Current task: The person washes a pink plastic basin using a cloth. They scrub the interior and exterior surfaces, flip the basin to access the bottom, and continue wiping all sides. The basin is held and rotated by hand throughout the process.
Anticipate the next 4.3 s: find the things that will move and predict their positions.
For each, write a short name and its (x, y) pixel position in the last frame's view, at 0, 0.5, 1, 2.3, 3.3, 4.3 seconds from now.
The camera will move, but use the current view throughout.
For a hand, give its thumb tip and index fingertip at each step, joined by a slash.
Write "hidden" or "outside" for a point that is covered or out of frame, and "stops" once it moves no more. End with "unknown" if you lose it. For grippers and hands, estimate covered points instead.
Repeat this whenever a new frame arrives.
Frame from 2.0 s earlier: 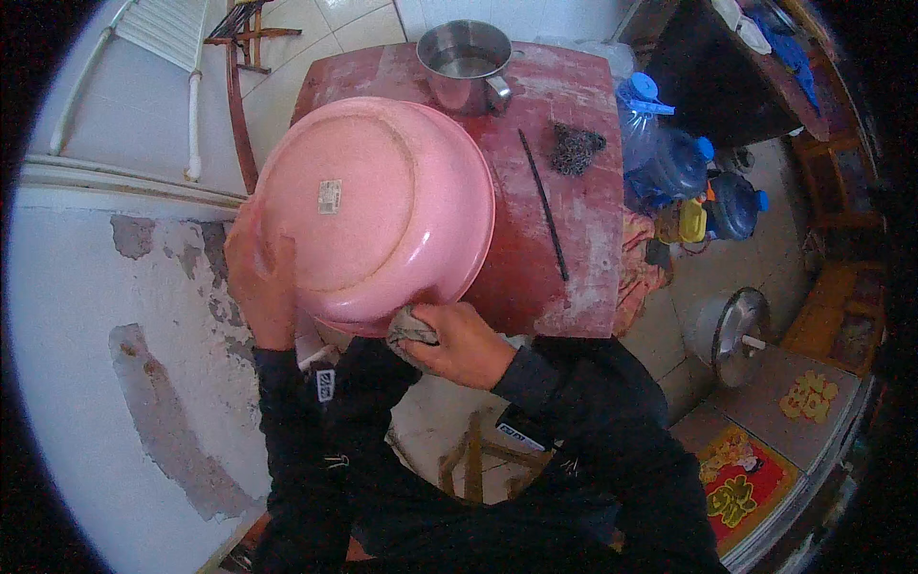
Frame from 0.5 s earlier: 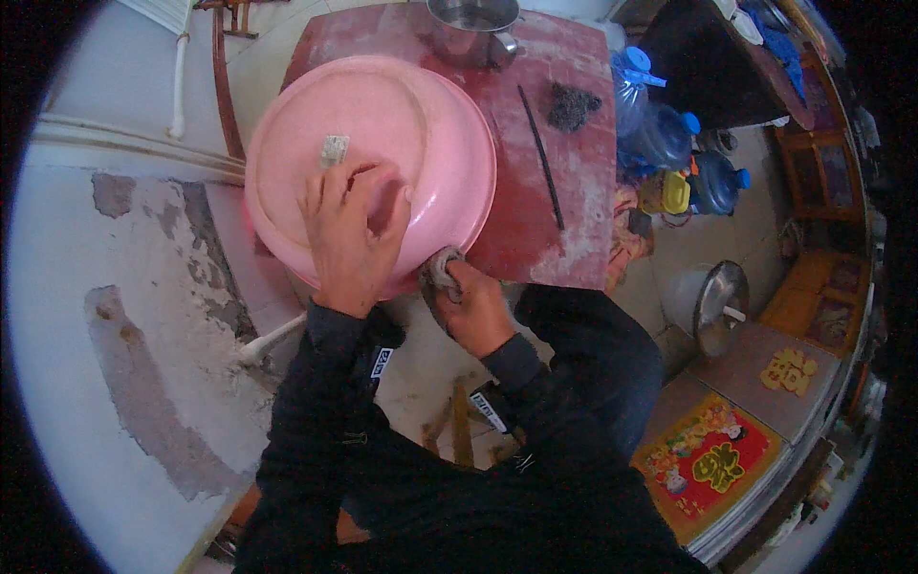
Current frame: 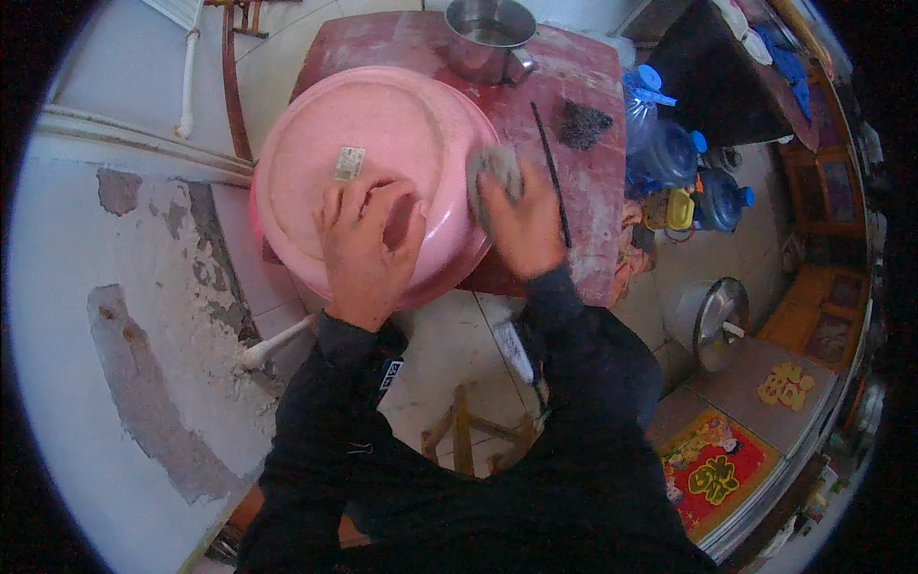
gray cleaning cloth: (491, 179) (486, 172) (440, 81) (461, 86) (510, 174) (449, 290)
right hand: (478, 175)/(486, 168) (476, 176)/(492, 164) (437, 90)/(447, 70) (448, 88)/(458, 74) (500, 171)/(506, 159) (454, 300)/(453, 275)

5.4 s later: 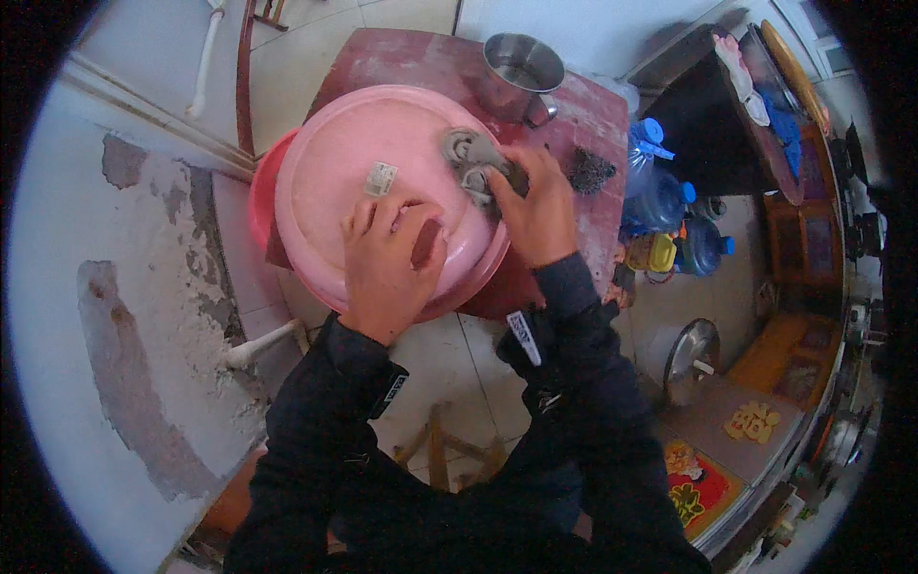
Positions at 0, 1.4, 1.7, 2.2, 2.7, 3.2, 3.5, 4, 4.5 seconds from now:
gray cleaning cloth: (476, 165) (457, 132) (471, 198) (508, 201) (504, 178) (426, 327) (514, 239) (503, 252) (506, 244)
left hand: (436, 236)/(437, 214) (440, 240)/(442, 219) (442, 241)/(443, 218) (434, 238)/(436, 217) (429, 235)/(429, 216) (428, 225)/(426, 211) (427, 228)/(431, 211) (396, 224)/(396, 199) (264, 217)/(269, 233)
right hand: (488, 177)/(502, 152) (460, 126)/(480, 111) (478, 196)/(500, 188) (515, 206)/(519, 201) (509, 183)/(504, 165) (439, 320)/(437, 307) (509, 227)/(521, 212) (512, 221)/(516, 205) (508, 214)/(506, 194)

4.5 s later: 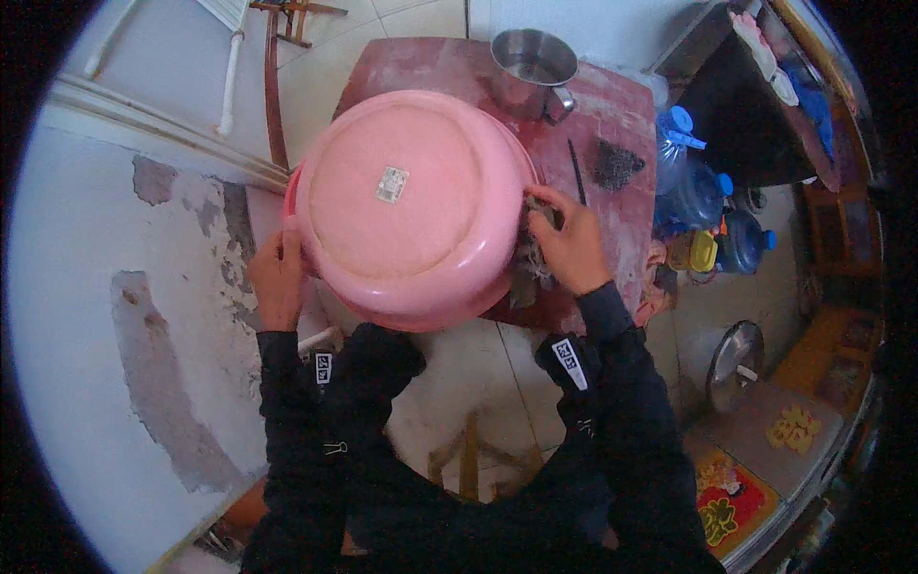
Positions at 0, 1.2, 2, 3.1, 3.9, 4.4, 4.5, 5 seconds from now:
pink plastic basin: (413, 208) (387, 224) (403, 204) (393, 204) (396, 204) (387, 207) (387, 208) (394, 203)
gray cleaning cloth: (532, 247) (481, 307) (507, 191) (504, 174) (478, 227) (491, 208) (490, 237) (513, 267)
left hand: (290, 229)/(297, 243) (263, 204)/(256, 194) (441, 245)/(440, 221) (454, 245)/(448, 223) (448, 237)/(446, 224) stops
right hand: (533, 216)/(530, 195) (479, 285)/(474, 271) (510, 193)/(516, 161) (514, 171)/(525, 148) (489, 229)/(493, 203) (499, 210)/(507, 188) (503, 234)/(512, 211) (526, 252)/(532, 240)

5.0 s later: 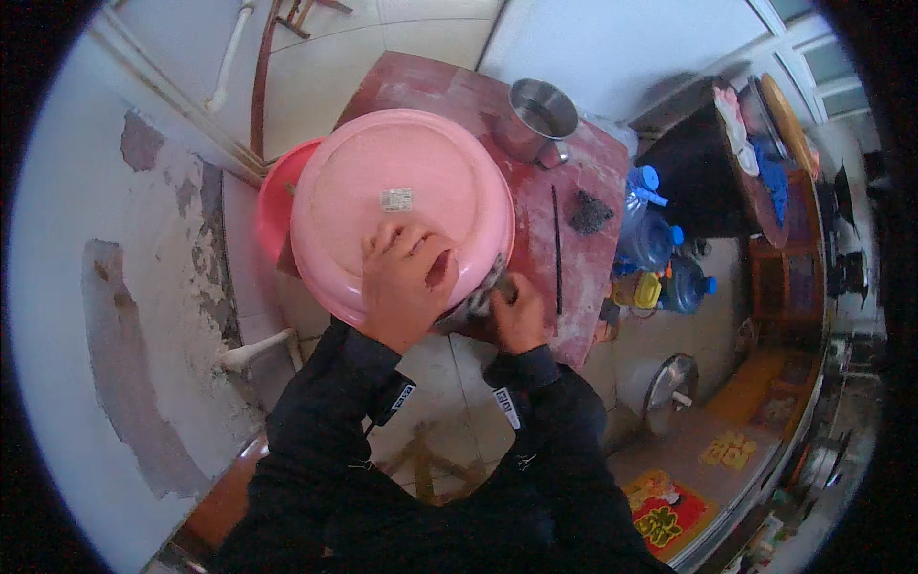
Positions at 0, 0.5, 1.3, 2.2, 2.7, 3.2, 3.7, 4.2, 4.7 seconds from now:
pink plastic basin: (402, 220) (407, 219) (408, 223) (399, 222) (405, 236) stops
gray cleaning cloth: (486, 290) (513, 220) (509, 236) (514, 173) (483, 183) (465, 191) (398, 275) (392, 233) (369, 198)
left hand: (449, 256)/(449, 247) (443, 257)/(444, 245) (441, 253)/(443, 244) (309, 206)/(287, 180) (342, 219)/(318, 191) (348, 217)/(323, 185) (348, 213)/(323, 183) (340, 211)/(330, 186) (342, 211)/(335, 187)
right hand: (501, 278)/(506, 268) (507, 240)/(517, 225) (509, 245)/(523, 224) (514, 194)/(518, 179) (485, 212)/(487, 189) (455, 236)/(456, 214) (416, 309)/(415, 285) (420, 247)/(415, 225) (384, 225)/(384, 202)

